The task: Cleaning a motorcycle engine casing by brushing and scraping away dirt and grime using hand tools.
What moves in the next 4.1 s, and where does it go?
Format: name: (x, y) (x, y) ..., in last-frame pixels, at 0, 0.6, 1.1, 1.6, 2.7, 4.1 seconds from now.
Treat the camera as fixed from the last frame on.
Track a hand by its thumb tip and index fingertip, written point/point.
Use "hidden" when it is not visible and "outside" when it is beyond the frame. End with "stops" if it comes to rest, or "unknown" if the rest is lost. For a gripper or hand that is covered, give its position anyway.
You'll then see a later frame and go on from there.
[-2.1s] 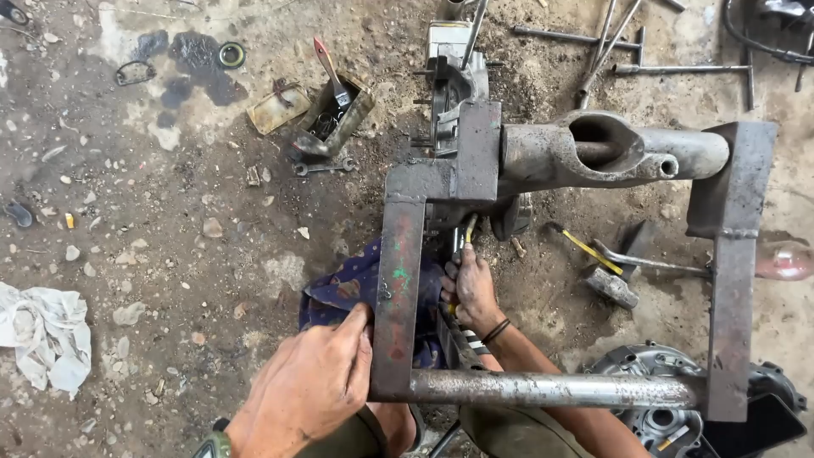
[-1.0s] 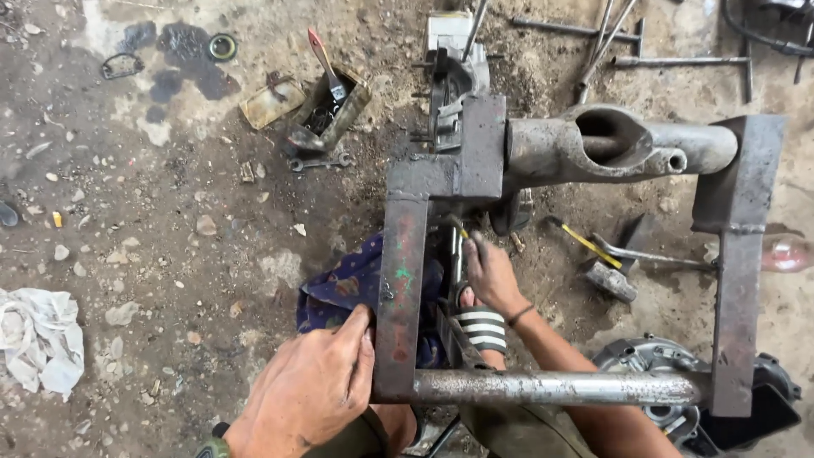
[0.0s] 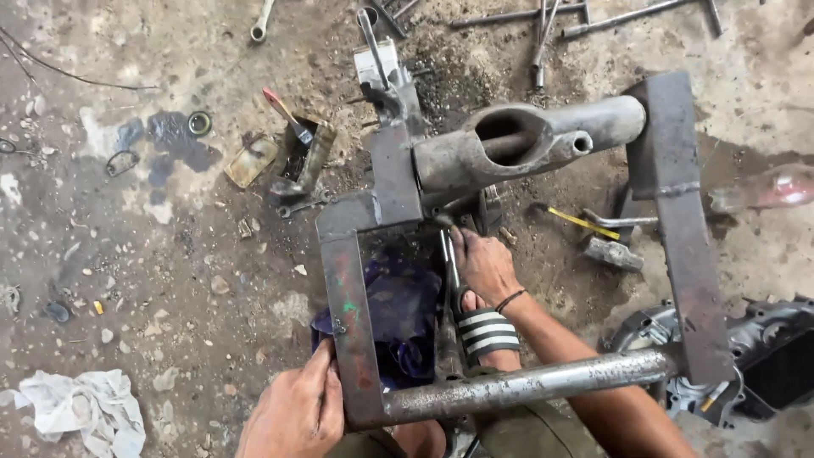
engine casing with welded steel frame: (452, 181) (447, 180) (450, 179) (455, 180) (453, 179) (568, 161)
yellow-handled wire brush: (452, 229) (436, 245) (440, 233) (445, 235) (445, 242) hidden
left hand: (333, 372)/(336, 345) (331, 373)/(336, 341) (336, 374)/(333, 342) (339, 377)/(339, 345) (337, 374)/(345, 353) (546, 211)/(552, 162)
right hand: (453, 232)/(458, 247) (435, 253)/(431, 263) (424, 237)/(429, 227) (436, 233)/(446, 216) (424, 250)/(423, 248) (450, 246)/(458, 231)

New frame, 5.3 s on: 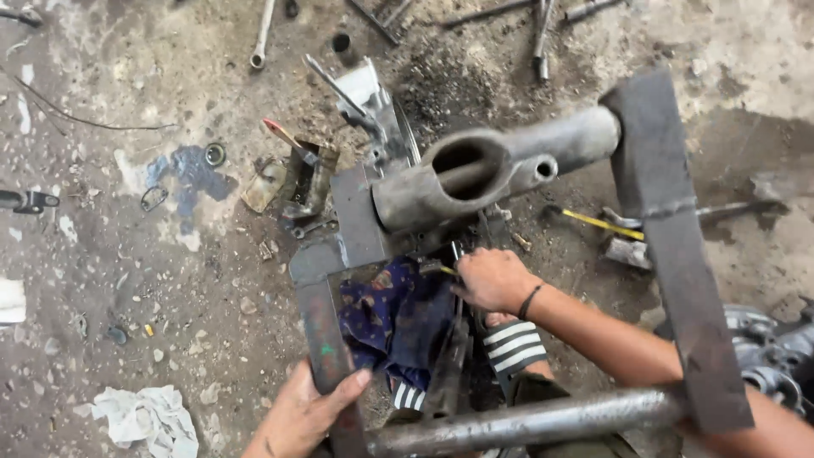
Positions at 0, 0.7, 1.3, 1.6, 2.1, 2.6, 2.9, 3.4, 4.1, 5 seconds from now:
engine casing with welded steel frame: (413, 210) (433, 219) (440, 221) (437, 223) (445, 226) (439, 229) (430, 232) (426, 228) (421, 233) (435, 221)
yellow-handled wire brush: (446, 271) (446, 260) (439, 260) (444, 262) (453, 259) (474, 264) (442, 274) (458, 252) (437, 266) (497, 258)
left hand: (369, 374)/(343, 391) (337, 372)/(353, 357) (353, 265)/(376, 255) (360, 266)/(381, 255) (343, 301)/(359, 289) (342, 312)/(356, 299) (342, 311)/(354, 297) (351, 305)/(361, 291) (346, 300)/(353, 284) (337, 288)/(339, 268)
right hand: (449, 288)/(471, 274) (430, 261)/(438, 249) (433, 270)/(451, 264) (436, 260)/(451, 259) (441, 258)/(455, 265) (475, 282)/(471, 278) (449, 287)/(448, 285) (459, 257)/(468, 266) (443, 274)/(443, 291) (488, 270)/(500, 278)

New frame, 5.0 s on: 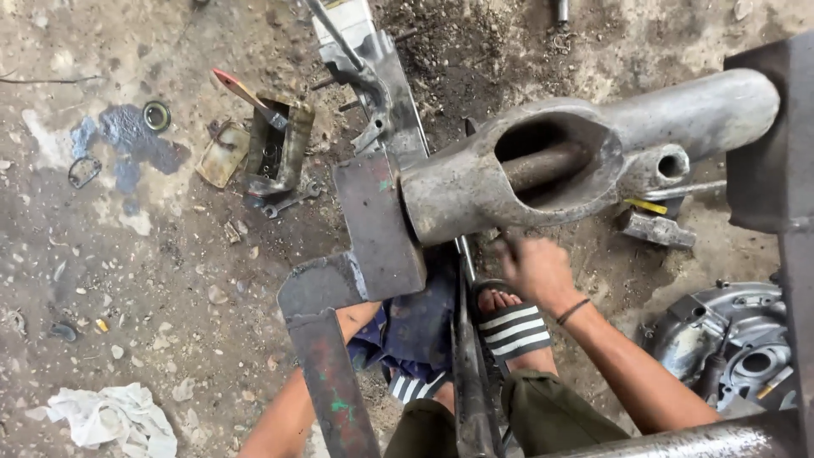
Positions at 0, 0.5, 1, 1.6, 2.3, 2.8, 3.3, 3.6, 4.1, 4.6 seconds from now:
yellow-handled wire brush: (506, 242) (468, 246) (456, 251) (442, 263) (476, 269) (495, 247) (501, 244) (485, 248) (487, 263) hidden
left hand: (323, 290)/(324, 265) (317, 292)/(314, 264) (352, 319)/(322, 231) (412, 306)/(350, 276) (414, 302)/(344, 279) (418, 300)/(350, 278) (416, 301)/(351, 275) (414, 302)/(346, 273) (416, 303)/(351, 273) (412, 304)/(345, 277)
right hand: (496, 256)/(509, 264) (469, 254)/(465, 270) (464, 261)/(458, 285) (456, 274)/(464, 297) (480, 240)/(474, 243) (498, 263)/(479, 254) (508, 254)/(500, 271) (492, 252)/(493, 275) (493, 276)/(486, 299) (481, 239)/(474, 266)

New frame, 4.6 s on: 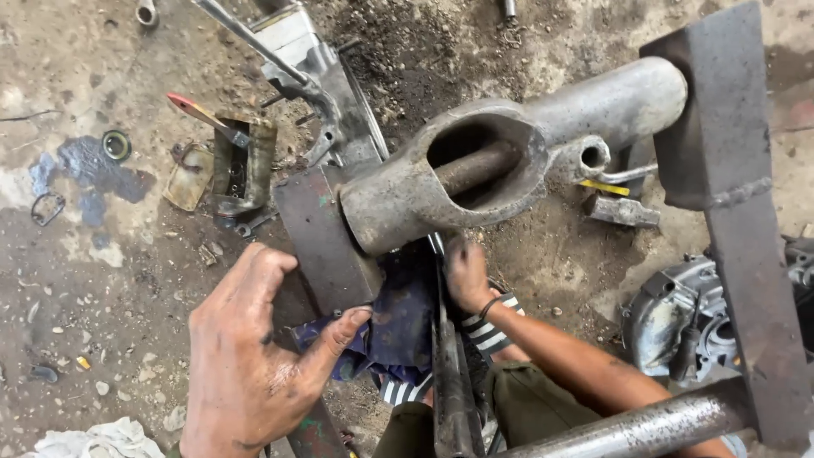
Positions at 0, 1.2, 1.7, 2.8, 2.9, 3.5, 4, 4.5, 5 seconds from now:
yellow-handled wire brush: hidden (396, 288) (414, 285) hidden hidden hidden (444, 253) (466, 244) (439, 261)
right hand: (455, 236)/(452, 263) (407, 262)/(394, 275) (412, 266)/(404, 282) (461, 236)/(457, 254) (460, 232)/(448, 235) (449, 244)/(451, 270) (445, 266)/(437, 281) (480, 252)/(470, 241) (448, 274)/(453, 270)

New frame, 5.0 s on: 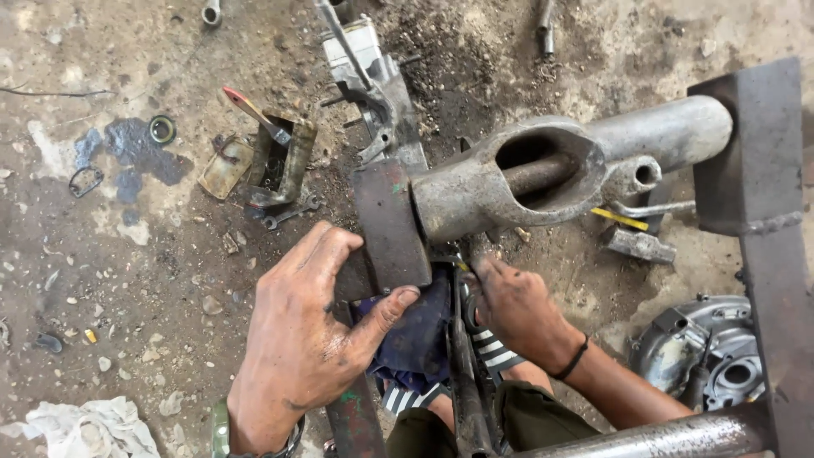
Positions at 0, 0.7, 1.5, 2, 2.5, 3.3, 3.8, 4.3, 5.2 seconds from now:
engine casing with welded steel frame: (448, 209) (447, 204) (432, 272) (451, 260) (458, 246) (458, 242) (456, 243) (471, 245) (467, 259)
yellow-handled wire brush: (463, 267) hidden hidden (508, 225) (516, 213) (553, 187) (474, 233) (542, 219) (627, 202)
left hand: (414, 289)/(364, 260) (396, 277)/(362, 254) (354, 283)/(360, 242) (424, 305)/(354, 233) (410, 290)/(352, 224) (413, 288)/(350, 208) (411, 293)/(360, 241) (409, 299)/(351, 220) (408, 312)/(362, 254)
right hand: (471, 281)/(475, 278) (421, 286)/(436, 316) (425, 243)/(429, 258) (530, 229)/(501, 231) (522, 222)/(503, 208) (546, 213)/(529, 233) (477, 248)/(475, 264) (597, 373)/(601, 353) (666, 250)/(665, 241)

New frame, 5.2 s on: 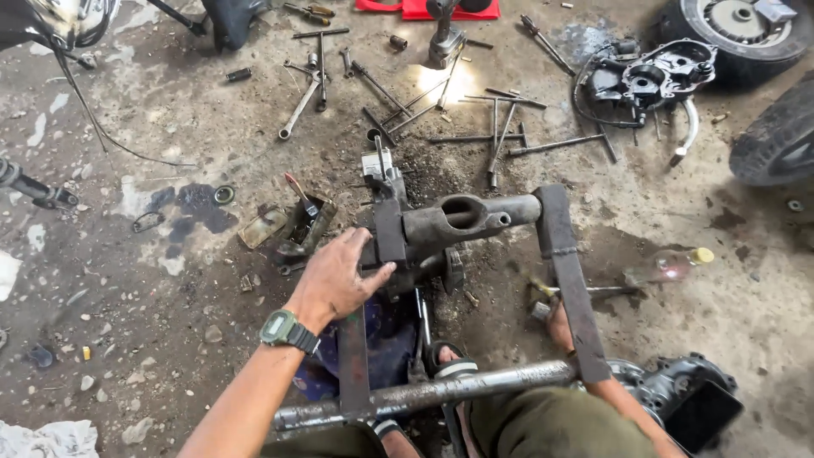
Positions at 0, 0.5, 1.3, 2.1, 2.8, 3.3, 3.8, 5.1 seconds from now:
engine casing with welded steel frame: (424, 248) (425, 255) (424, 295) (433, 292) (430, 289) stops
yellow-handled wire brush: (539, 285) (584, 249) (608, 293) (547, 288) (444, 346) (468, 302) (433, 297) (437, 330)
left hand: (392, 265)/(370, 246) (393, 264)/(368, 243) (394, 331)/(369, 305) (404, 329)/(379, 306) (397, 323)/(381, 305) (395, 319)/(381, 308) (396, 321)/(381, 307) (401, 333)/(378, 301)
right hand: (566, 319)/(567, 315) (609, 283)/(603, 276) (622, 338)/(623, 326) (577, 354)/(561, 342) (467, 405)/(465, 399) (481, 354)/(483, 356) (471, 332)/(457, 325) (448, 364)/(445, 397)

